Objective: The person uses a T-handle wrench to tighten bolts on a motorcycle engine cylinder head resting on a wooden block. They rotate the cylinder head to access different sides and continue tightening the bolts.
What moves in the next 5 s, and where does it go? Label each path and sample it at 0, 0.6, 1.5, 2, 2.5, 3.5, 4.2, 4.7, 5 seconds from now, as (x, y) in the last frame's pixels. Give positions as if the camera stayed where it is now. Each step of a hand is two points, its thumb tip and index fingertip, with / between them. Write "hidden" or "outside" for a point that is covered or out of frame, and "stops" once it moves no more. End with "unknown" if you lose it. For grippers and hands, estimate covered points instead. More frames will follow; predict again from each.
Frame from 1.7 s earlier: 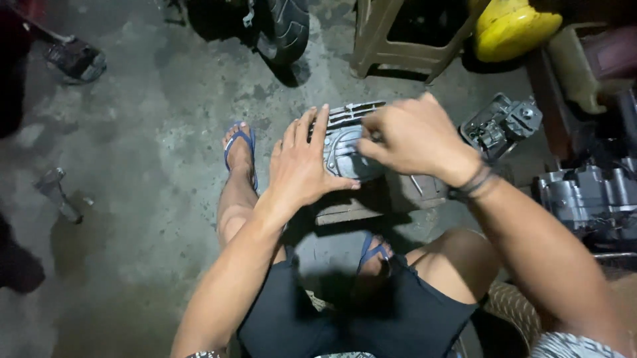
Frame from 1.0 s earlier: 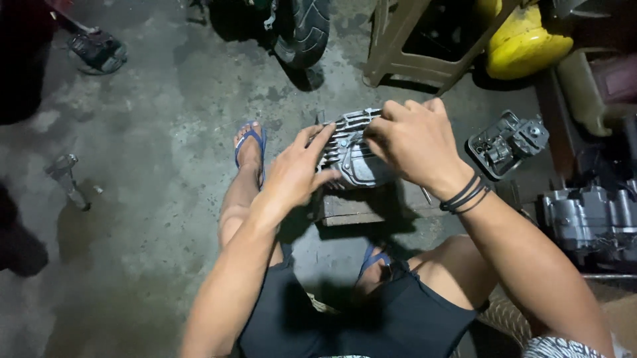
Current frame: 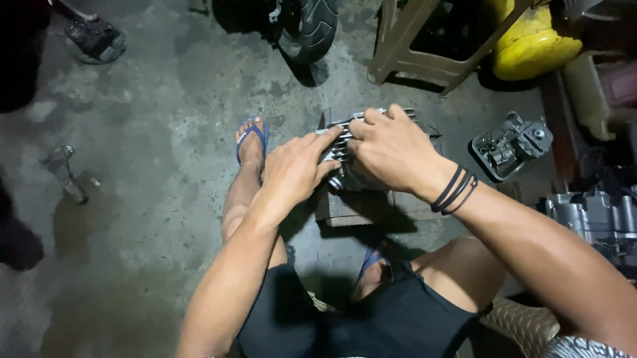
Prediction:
finned metal cylinder head: (348, 159) (356, 158) (349, 161) (357, 161) (357, 165) (371, 156) stops
small thin metal hand tool: hidden hidden hidden hidden hidden (423, 131) (444, 113) (410, 139) (415, 140)
left hand: (335, 164)/(337, 130) (335, 167)/(339, 130) (338, 168)/(339, 131) (335, 167)/(337, 128) (336, 174)/(339, 138) (335, 168)/(338, 134) (331, 178)/(323, 139) (328, 164)/(324, 142) (327, 162)/(326, 138)
right hand: (359, 149)/(362, 149) (374, 130)/(377, 132) (363, 150)/(368, 150) (371, 137)/(378, 132) (374, 136)/(375, 140) (428, 137)/(440, 128) (451, 122)/(442, 134) (421, 130)/(412, 142) (419, 142)/(415, 147)

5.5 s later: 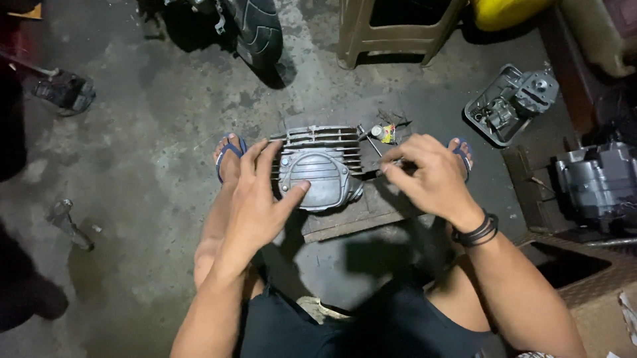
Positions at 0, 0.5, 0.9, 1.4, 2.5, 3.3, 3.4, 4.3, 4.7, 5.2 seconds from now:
small thin metal hand tool: (383, 167) (371, 167) (372, 170) (369, 171) (362, 162) (362, 160) (365, 159) (358, 165) (357, 171) (360, 166)
left hand: (305, 185)/(277, 139) (308, 186)/(282, 143) (308, 185)/(282, 145) (309, 185)/(283, 144) (308, 181)/(282, 144) (307, 181)/(281, 142) (307, 181)/(280, 143) (322, 212)/(305, 153) stops
right hand: (386, 167)/(384, 164) (367, 170)/(374, 168) (368, 173)/(378, 172) (370, 172)/(377, 171) (365, 163)/(366, 162) (362, 162)/(376, 163) (366, 161)/(377, 162) (362, 168)/(371, 166) (361, 176)/(367, 175) (369, 170)/(374, 167)

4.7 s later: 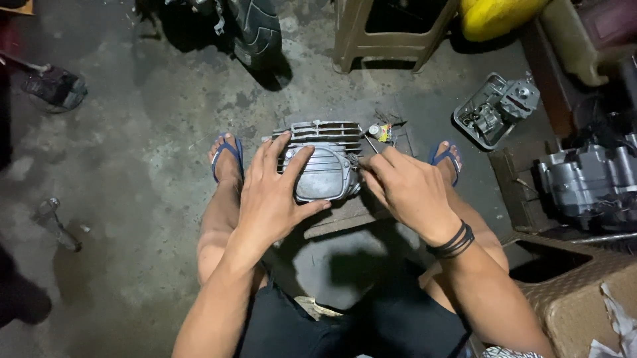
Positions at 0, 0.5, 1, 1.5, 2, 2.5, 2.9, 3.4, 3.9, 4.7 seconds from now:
small thin metal hand tool: (361, 165) (365, 160) (358, 163) (357, 161) (365, 156) (398, 150) (369, 157) (371, 157) (386, 144) (382, 142)
right hand: (366, 170)/(371, 168) (374, 164)/(378, 160) (367, 163)/(368, 161) (362, 164)/(369, 162) (368, 158)/(367, 156) (400, 150)/(403, 149) (371, 160)/(375, 162) (372, 157)/(379, 162) (391, 148)/(395, 148) (386, 148)/(394, 148)

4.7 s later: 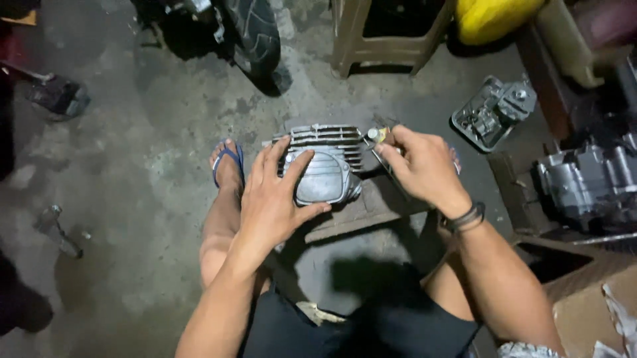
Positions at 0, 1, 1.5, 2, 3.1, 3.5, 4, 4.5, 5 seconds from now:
small thin metal hand tool: (380, 147) (368, 142) (353, 148) hidden hidden (369, 140) (402, 136) (413, 133) (369, 135)
left hand: (328, 208)/(311, 151) (330, 209)/(313, 152) (329, 207)/(312, 151) (329, 207)/(312, 151) (328, 201)/(310, 146) (329, 200)/(313, 146) (331, 196)/(309, 140) (296, 153)/(291, 146) (307, 157)/(294, 143)
right hand: (385, 153)/(392, 153) (373, 148)/(383, 152) (356, 151)/(367, 149) (385, 152)/(392, 152) (378, 137)/(387, 144) (365, 140)/(367, 138) (398, 139)/(405, 136) (411, 136)/(414, 130) (371, 137)/(374, 132)

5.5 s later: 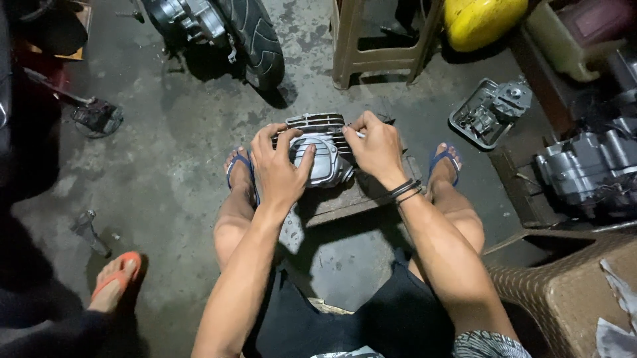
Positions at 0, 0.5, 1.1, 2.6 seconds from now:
small thin metal hand tool: (353, 133) (351, 130) (353, 130) (369, 131)
right hand: (346, 132)/(354, 133) (351, 130)/(355, 134) (355, 134)/(360, 136) (371, 136)/(377, 130)

